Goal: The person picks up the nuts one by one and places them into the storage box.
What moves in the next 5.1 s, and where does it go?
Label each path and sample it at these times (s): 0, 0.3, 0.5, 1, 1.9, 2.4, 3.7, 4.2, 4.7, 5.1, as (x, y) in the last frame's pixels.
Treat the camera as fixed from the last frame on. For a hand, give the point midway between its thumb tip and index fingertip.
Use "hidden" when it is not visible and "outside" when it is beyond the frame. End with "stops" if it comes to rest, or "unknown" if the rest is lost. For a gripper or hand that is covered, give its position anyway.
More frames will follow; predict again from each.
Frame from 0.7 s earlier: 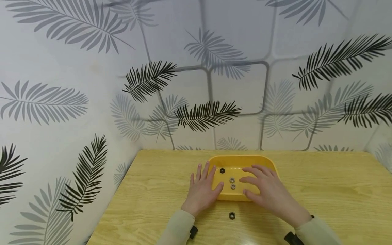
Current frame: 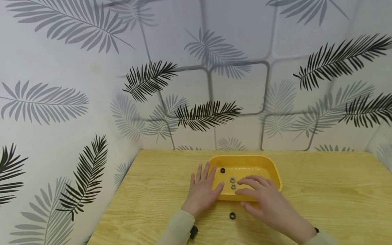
black hex nut: (233, 216) (233, 216) (233, 216) (233, 216) (233, 216) (234, 218) (237, 226) (238, 221) (242, 211) (245, 199)
right hand: (236, 193) (233, 201) (230, 206) (230, 209) (230, 211) (231, 214) (233, 219) (235, 215) (238, 206) (241, 194)

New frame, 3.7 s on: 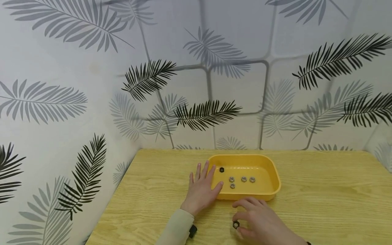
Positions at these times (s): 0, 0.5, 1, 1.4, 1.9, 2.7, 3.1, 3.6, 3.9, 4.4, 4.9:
black hex nut: (236, 225) (237, 220) (241, 210) (244, 198) (247, 185) (249, 175) (248, 172) (246, 170) (242, 170) (240, 171) (238, 179)
right hand: (231, 219) (234, 214) (237, 205) (240, 194) (244, 181) (246, 172) (245, 169) (243, 167) (239, 166) (237, 168) (236, 169)

